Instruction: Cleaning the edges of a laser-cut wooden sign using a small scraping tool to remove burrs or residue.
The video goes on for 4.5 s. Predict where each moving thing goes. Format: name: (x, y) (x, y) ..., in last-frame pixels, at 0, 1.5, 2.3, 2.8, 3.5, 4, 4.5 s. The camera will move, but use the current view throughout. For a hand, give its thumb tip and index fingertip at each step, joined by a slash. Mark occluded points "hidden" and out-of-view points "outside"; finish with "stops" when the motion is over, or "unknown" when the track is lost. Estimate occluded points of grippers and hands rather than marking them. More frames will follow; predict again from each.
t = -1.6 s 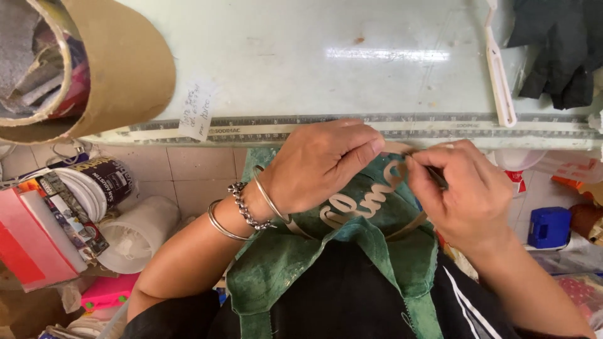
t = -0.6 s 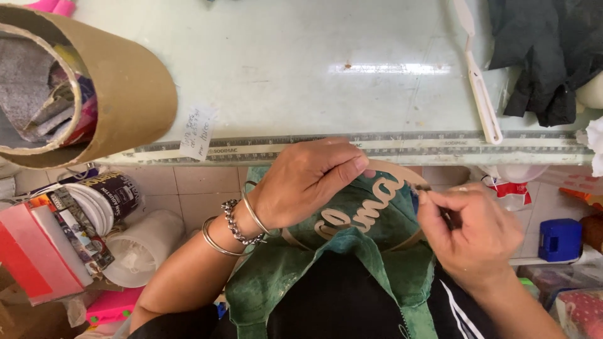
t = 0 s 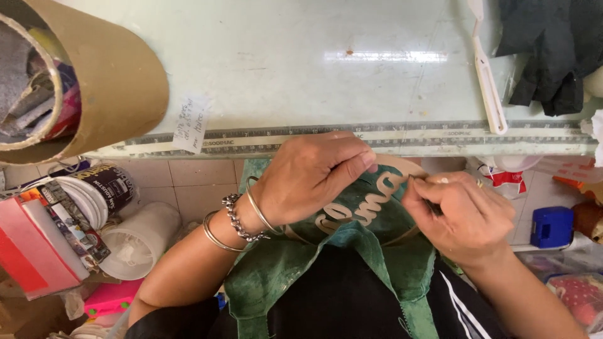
round wooden name sign: (356, 202) (392, 207) (355, 201) (353, 203) (351, 200) (356, 186) (369, 179)
small dark sandpaper piece: (432, 204) hidden (373, 163) (369, 169) (363, 169) (349, 156) (343, 158)
white plastic spatula tool: (483, 64) (483, 64) (483, 64) (483, 64) (483, 64) (472, 6) (374, 192)
left hand: (367, 158)/(365, 171) (340, 143)/(362, 158) (372, 196)/(362, 166) (365, 188)/(366, 171) (347, 184)/(361, 172) (334, 167)/(342, 158) (339, 164)/(346, 158)
right hand: (416, 172)/(424, 189) (451, 182)/(453, 168) (382, 160)/(388, 167) (378, 170)/(387, 188) (380, 168)/(376, 177) (487, 46)/(499, 44) (377, 204)/(382, 191)

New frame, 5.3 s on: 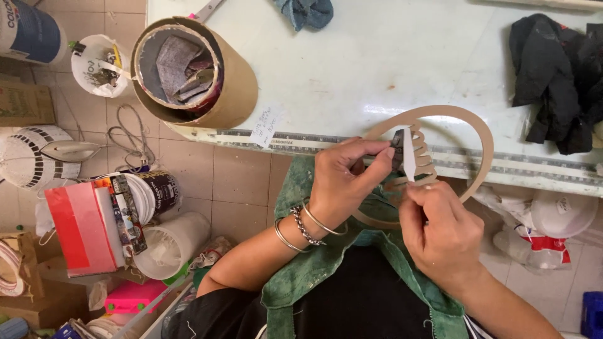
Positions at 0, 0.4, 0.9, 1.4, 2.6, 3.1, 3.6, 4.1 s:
round wooden name sign: (417, 167) (421, 175) (424, 176) (431, 174) (426, 179) (427, 168) (425, 172) (420, 170)
small dark sandpaper piece: (399, 149) (404, 152) (410, 149) (410, 166) (416, 175) (408, 172) (411, 174) (407, 169)
white plastic spatula tool: (412, 184) (413, 182) (409, 185) (414, 215) (415, 213) hidden hidden hidden
left hand: (389, 154)/(392, 147) (395, 160)/(401, 151) (398, 164)/(403, 155) (410, 172)/(402, 173) (409, 181)/(408, 169) (401, 169)/(396, 170) (414, 169)/(407, 167) (398, 169)/(393, 171)
right hand: (416, 190)/(412, 198) (416, 190)/(415, 192) (411, 201)/(413, 194) (418, 194)/(428, 174) (427, 179)/(432, 163) (412, 192)/(430, 157) (418, 195)/(432, 163) (423, 194)/(421, 192)

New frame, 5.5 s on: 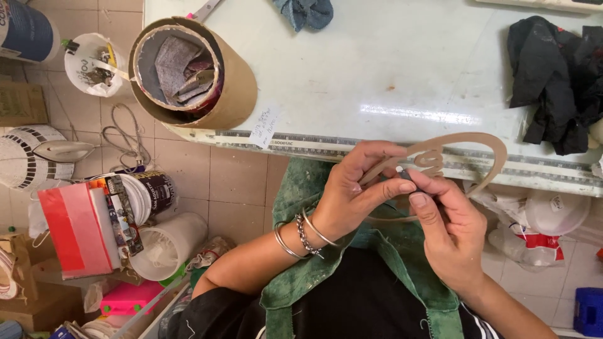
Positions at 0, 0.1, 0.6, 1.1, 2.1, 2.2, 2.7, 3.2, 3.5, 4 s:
round wooden name sign: (430, 176) (432, 176) (437, 181) (470, 166) (441, 134) (444, 124) (483, 100) (460, 94) (452, 93) (456, 91)
small dark sandpaper piece: (407, 180) (409, 180) (415, 185) (452, 185) (503, 131) (488, 136) (411, 162) (410, 168) (408, 170) (420, 174)
left hand: (406, 185)/(401, 159) (407, 189)/(411, 159) (407, 182)/(409, 152) (357, 169)/(371, 165) (355, 163)/(350, 168) (359, 164)/(350, 170) (392, 168)/(386, 161) (395, 172)/(382, 184) (396, 174)/(382, 189) (395, 174)/(375, 194)
right hand: (418, 196)/(415, 173) (418, 197)/(415, 174) (422, 192)/(417, 190) (459, 197)/(460, 188) (493, 166)/(495, 163) (452, 184)/(459, 182) (422, 177)/(431, 186) (418, 182)/(430, 191) (421, 183)/(425, 186) (421, 194)/(437, 164)

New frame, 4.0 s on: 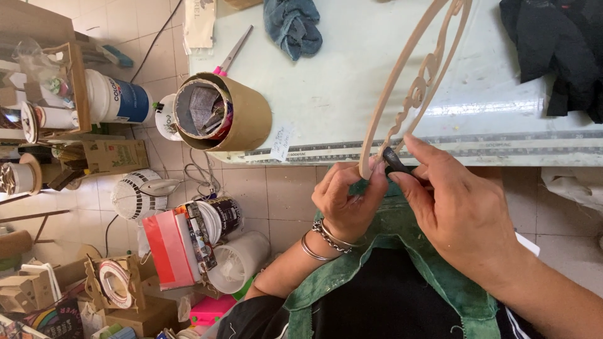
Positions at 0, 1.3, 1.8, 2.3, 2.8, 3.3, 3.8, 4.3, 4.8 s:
round wooden name sign: (419, 80) (425, 84) (422, 82) (420, 85) (447, 86) (449, 82) (436, 81) (452, 82) (431, 77)
small dark sandpaper piece: (395, 161) (402, 165) (399, 164) (394, 169) (404, 165) (391, 168) (398, 167) (413, 176) (400, 163)
white plastic spatula tool: hidden (500, 223) (502, 226) (513, 235) (515, 223) (507, 241) (498, 230) (506, 238) (520, 244)
left hand: (380, 165)/(362, 185) (387, 168)/(375, 178) (386, 167)/(373, 180) (368, 164)/(360, 165) (365, 162)/(362, 159) (374, 169)/(366, 168) (384, 167)/(376, 169) (384, 164)/(377, 163) (365, 162)/(359, 158)
right hand: (400, 179)/(409, 149) (399, 168)/(407, 162) (398, 171)/(406, 166) (408, 178)/(412, 167) (409, 173)/(415, 163) (398, 179)/(405, 173) (400, 174)/(410, 170) (400, 173)/(406, 178) (406, 175)/(413, 169)

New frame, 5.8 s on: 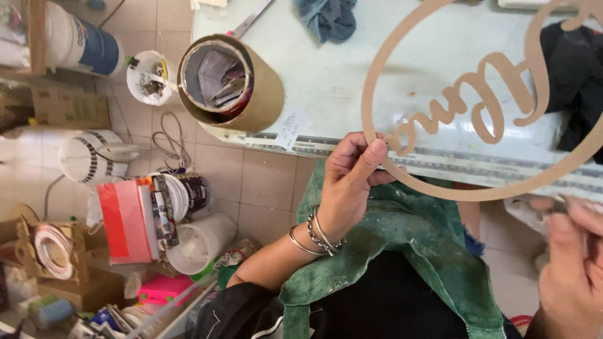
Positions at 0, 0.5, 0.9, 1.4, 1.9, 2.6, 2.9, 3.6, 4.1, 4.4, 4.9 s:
round wooden name sign: (490, 92) (519, 121) (544, 182) (554, 178) (556, 180) (522, 122) (532, 149) (533, 150) (523, 138) (486, 105) (471, 103)
small dark sandpaper piece: (558, 204) (448, 201) (427, 197) (438, 199) (439, 219) (444, 187) (449, 189) (429, 200) (448, 192) stops
left hand: (378, 147)/(382, 150) (392, 156)/(406, 160) (411, 171)/(423, 178) (422, 190)/(423, 200) (417, 185)/(416, 196) (421, 180)/(436, 185) (423, 182)/(433, 189) (422, 185)/(432, 198) (426, 190)/(435, 194) (419, 177)/(435, 188) (423, 186)/(427, 191)
right hand: (560, 221)/(571, 209) (449, 208)/(452, 200) (438, 199)/(437, 197) (455, 198)/(467, 197) (432, 213)/(441, 212) (447, 194)/(445, 192) (449, 198)/(439, 200) (441, 207)/(444, 200) (457, 194)/(460, 199) (459, 193)/(457, 197) (451, 190)/(445, 198)

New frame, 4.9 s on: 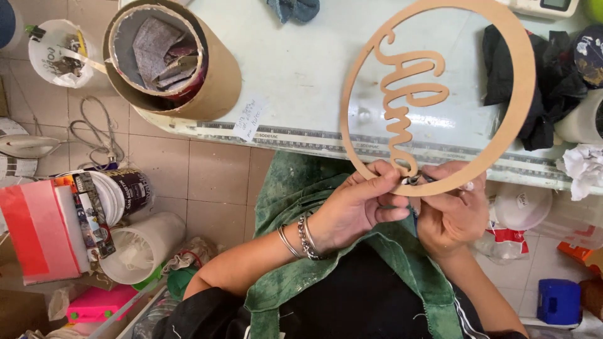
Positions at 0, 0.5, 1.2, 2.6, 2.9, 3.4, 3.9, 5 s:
round wooden name sign: (437, 96) (460, 114) (445, 107) (441, 117) (427, 131) (416, 173) (386, 179) (393, 186)
small dark sandpaper piece: (416, 179) (437, 179) (422, 174) (462, 193) (567, 132) (507, 154) (466, 181) (418, 190)
left hand: (392, 178)/(396, 182) (397, 184)/(401, 189) (394, 181)/(401, 189) (394, 180)/(394, 191) (381, 195)/(377, 201) (363, 205)/(361, 203) (306, 172)/(321, 170) (310, 155)/(324, 171)
right hand: (420, 181)/(414, 189) (441, 181)/(431, 184) (438, 176)/(429, 175) (492, 186)/(478, 191) (554, 150)/(564, 150) (503, 170)/(517, 159) (465, 191)/(474, 183) (425, 196)/(429, 191)

